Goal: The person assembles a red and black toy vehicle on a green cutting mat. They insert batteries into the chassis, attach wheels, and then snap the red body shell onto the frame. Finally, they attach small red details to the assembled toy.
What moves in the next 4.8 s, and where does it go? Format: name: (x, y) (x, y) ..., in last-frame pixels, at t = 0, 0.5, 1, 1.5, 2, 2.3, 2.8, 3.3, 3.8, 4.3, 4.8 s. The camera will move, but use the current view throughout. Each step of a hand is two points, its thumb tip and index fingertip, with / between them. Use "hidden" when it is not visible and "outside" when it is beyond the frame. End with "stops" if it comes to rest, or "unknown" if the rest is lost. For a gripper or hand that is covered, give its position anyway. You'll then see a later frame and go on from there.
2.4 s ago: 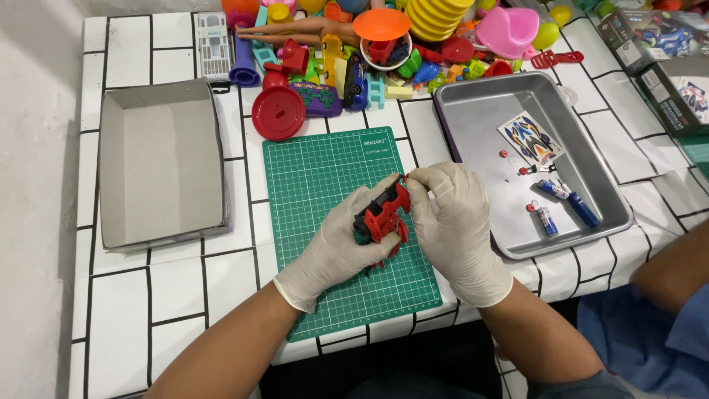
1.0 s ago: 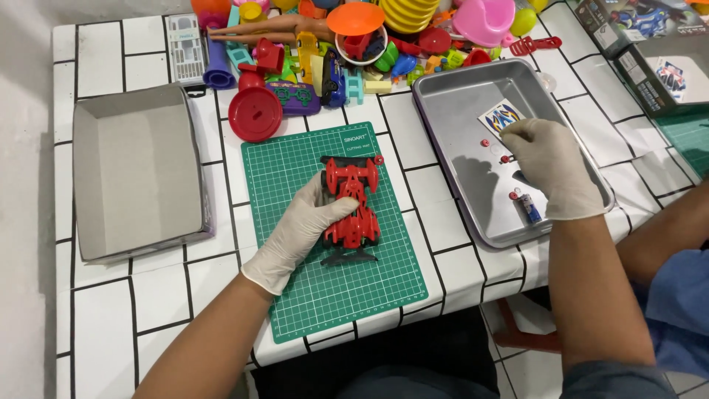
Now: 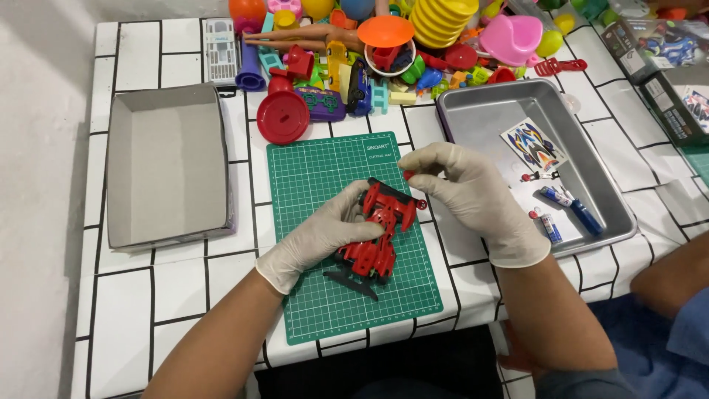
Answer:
small red roller wheel: (408, 175) (388, 178) (383, 192) (384, 195) (383, 192) (382, 190) stops
left hand: (395, 237)/(394, 195) (393, 247)/(398, 204) (391, 251)/(395, 212) (392, 250)/(397, 212) (392, 251)/(396, 210) (391, 248)/(395, 209) (392, 239)/(396, 203) (394, 243)/(394, 199) (391, 244)/(390, 201) (392, 237)/(398, 204) (392, 237)/(397, 203)
right hand: (404, 180)/(400, 159) (383, 189)/(380, 170) (383, 200)/(375, 185) (386, 202)/(372, 189) (397, 199)/(379, 184) (407, 202)/(390, 182) (495, 201)/(494, 188) (517, 186)/(518, 188) (507, 183)/(514, 184) (525, 190)/(520, 199) (527, 194)/(515, 186)

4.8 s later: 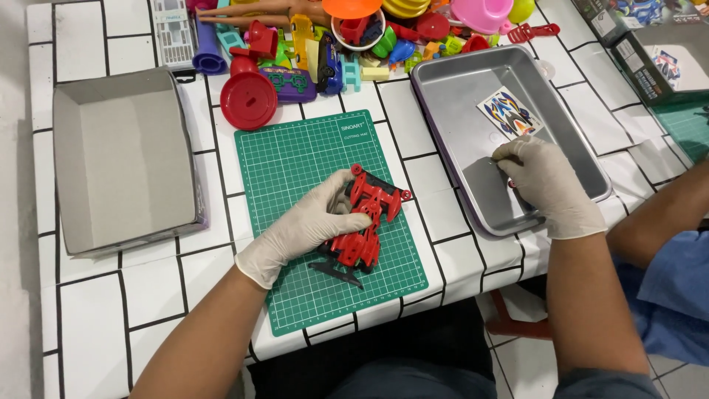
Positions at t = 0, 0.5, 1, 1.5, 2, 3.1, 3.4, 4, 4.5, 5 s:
red and black toy car: (362, 224) (362, 223) (362, 225) (365, 223) (367, 217) (356, 214) (357, 215) (355, 213) (351, 213) (349, 214)
tiny metal screw: (492, 158) (478, 159) (463, 161) (444, 162) (362, 173) hidden hidden hidden hidden hidden
left hand: (370, 219)/(375, 184) (372, 220)/(374, 188) (370, 221)/(374, 185) (374, 229)/(370, 180) (382, 217)/(365, 158) (373, 211)/(348, 154) stops
right hand: (505, 165)/(494, 158) (496, 166)/(489, 163) (493, 161)/(490, 163) (446, 164)/(447, 160) (370, 167)/(374, 170) (350, 172)/(352, 169) (352, 171)/(354, 170) (350, 168)/(352, 170) stops

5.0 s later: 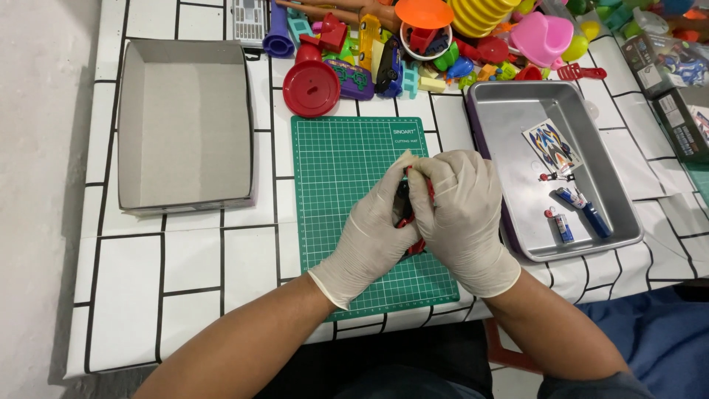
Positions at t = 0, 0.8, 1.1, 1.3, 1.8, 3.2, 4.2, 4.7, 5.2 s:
red and black toy car: (408, 213) (410, 211) (414, 206) (405, 193) (370, 159) (442, 355) (431, 344) (425, 335) (427, 335)
small red roller wheel: (408, 169) (406, 168) (402, 165) (378, 146) (329, 120) (456, 290) (443, 278) (438, 269) (439, 268)
left hand: (436, 215)/(413, 157) (431, 214)/(411, 157) (431, 212)/(410, 156) (418, 190)/(388, 143) (380, 145)/(348, 115) (468, 366)/(461, 302) (456, 348)/(444, 285) (452, 341)/(442, 282) (455, 341)/(440, 280)
right hand: (418, 167)/(420, 168) (419, 174)/(415, 169) (433, 174)/(433, 157) (458, 168)/(466, 154) (404, 294)/(405, 285) (465, 289)/(465, 283) (447, 273)/(446, 271) (439, 269)/(442, 264) (442, 267)/(444, 265)

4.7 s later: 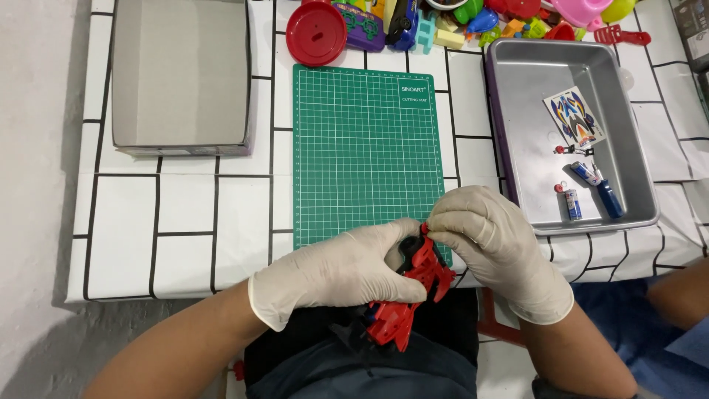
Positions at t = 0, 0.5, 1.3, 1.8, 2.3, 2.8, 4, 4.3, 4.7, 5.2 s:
red and black toy car: (403, 293) (405, 292) (398, 296) (377, 267) (337, 204) (334, 206) (355, 217) stops
small red roller wheel: (424, 228) (424, 227) (413, 218) (406, 211) (367, 156) (365, 155) (371, 165) stops
left hand: (428, 298)/(429, 244) (429, 299)/(427, 241) (420, 295)/(427, 252) (405, 272)/(414, 230) (350, 202)/(374, 175) (353, 203)/(377, 176) (372, 219)/(375, 197) (371, 221)/(373, 194) (365, 218)/(369, 197) (365, 216)/(369, 198)
right hand: (426, 228)/(429, 224) (429, 227)/(430, 224) (423, 232)/(424, 227) (411, 217)/(413, 211) (401, 179)/(407, 176) (408, 190)/(405, 180) (395, 177)/(395, 177) (396, 171)/(400, 169) (402, 177)/(401, 168) (397, 178)/(399, 174)

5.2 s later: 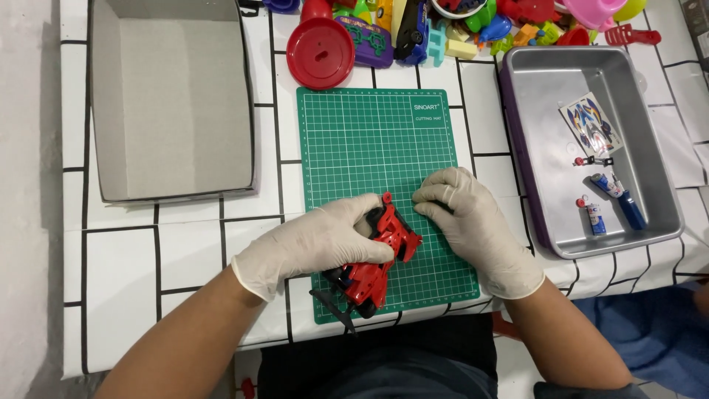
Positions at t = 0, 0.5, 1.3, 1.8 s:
red and black toy car: (372, 255) (380, 261) (388, 266) (386, 265)
small red roller wheel: (387, 197) (391, 202) (396, 210) (394, 209)
left hand: (391, 258)/(389, 231) (400, 265)/(395, 231) (413, 274)/(403, 230) (409, 276)/(401, 226)
right hand: (415, 205)/(417, 201) (408, 212)/(411, 209) (396, 209)/(400, 207) (395, 207)/(400, 205)

